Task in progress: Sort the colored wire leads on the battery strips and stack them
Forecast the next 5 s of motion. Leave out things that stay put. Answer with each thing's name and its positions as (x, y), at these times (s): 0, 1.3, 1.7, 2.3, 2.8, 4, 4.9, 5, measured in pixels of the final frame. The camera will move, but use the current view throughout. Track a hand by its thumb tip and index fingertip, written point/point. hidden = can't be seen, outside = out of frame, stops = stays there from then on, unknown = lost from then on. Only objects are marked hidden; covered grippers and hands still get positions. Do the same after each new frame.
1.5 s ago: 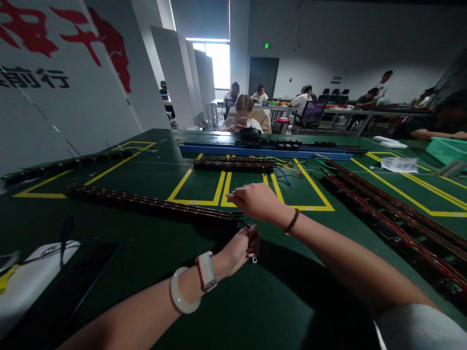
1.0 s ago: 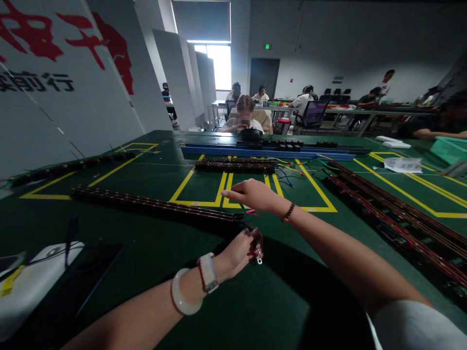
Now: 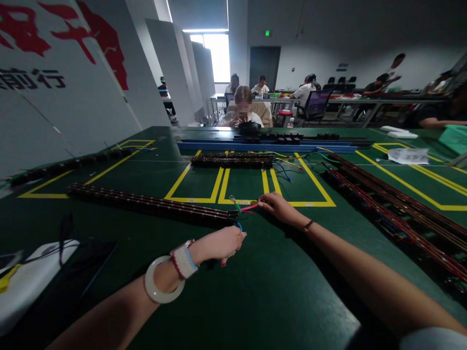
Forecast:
left hand: (249, 235)/(239, 249) (253, 221)/(263, 223) (255, 227)/(261, 224) (256, 228)/(261, 227) (252, 225)/(264, 227) (254, 221)/(260, 229) (257, 221)/(266, 228) (258, 221)/(266, 229)
right hand: (258, 205)/(258, 205) (259, 213)/(262, 217) (256, 220)/(269, 229) (257, 235)/(267, 241) (257, 235)/(266, 241) (257, 237)/(253, 232) (267, 234)/(261, 231) (267, 234)/(260, 230)

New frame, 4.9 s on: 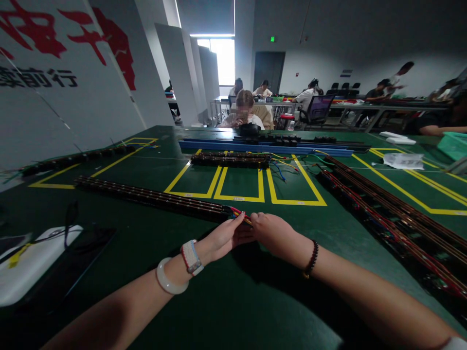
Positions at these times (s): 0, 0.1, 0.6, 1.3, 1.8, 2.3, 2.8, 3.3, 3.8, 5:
long black battery strip with colored wire leads: (157, 197) (157, 197) (154, 197) (152, 196) (151, 198) (149, 196) (147, 197) (148, 196) (146, 196) (153, 196)
left hand: (247, 215)/(255, 222) (248, 215)/(256, 223) (251, 218)/(255, 222) (249, 219)/(255, 224) (248, 219)/(252, 228) (248, 217)/(252, 226) (246, 220)/(252, 228) (249, 223)/(247, 230) (249, 223)/(247, 232) (242, 230)/(234, 234)
right hand: (257, 228)/(251, 226) (256, 228)/(251, 225) (256, 231)/(255, 232) (252, 218)/(261, 227) (239, 180)/(248, 190) (248, 188)/(261, 204) (254, 229)/(262, 238) (224, 189)/(237, 198) (206, 189)/(225, 196) (252, 197)/(252, 200)

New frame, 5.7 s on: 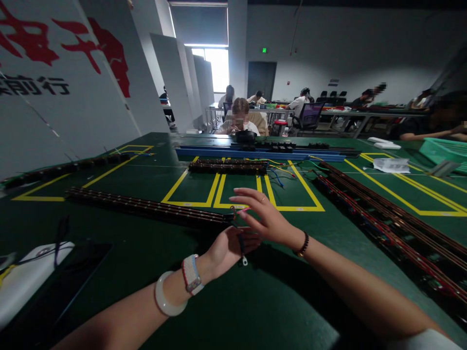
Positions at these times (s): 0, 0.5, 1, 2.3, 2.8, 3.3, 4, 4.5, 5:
left hand: (243, 229)/(252, 229) (241, 225)/(249, 232) (244, 222)/(250, 237) (246, 223)/(257, 225) (246, 220)/(260, 227) (246, 224)/(251, 229) stops
right hand: (243, 214)/(231, 203) (250, 210)/(246, 210) (257, 233)/(256, 236) (249, 238)/(249, 241) (251, 252)/(243, 236) (253, 240)/(244, 233) (259, 236)/(246, 232) (248, 245)/(244, 232) (258, 237)/(267, 243)

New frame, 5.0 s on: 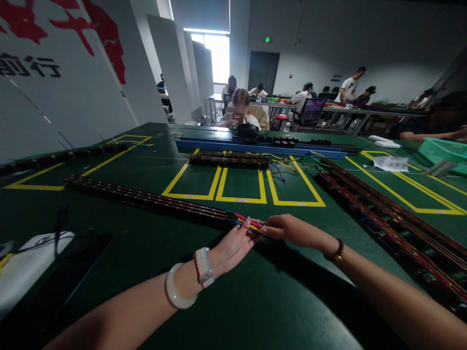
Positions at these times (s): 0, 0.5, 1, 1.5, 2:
right hand: (262, 230)/(269, 236) (257, 196)/(262, 202) (230, 187)/(236, 191) (260, 216)/(273, 223) (259, 235)/(271, 243)

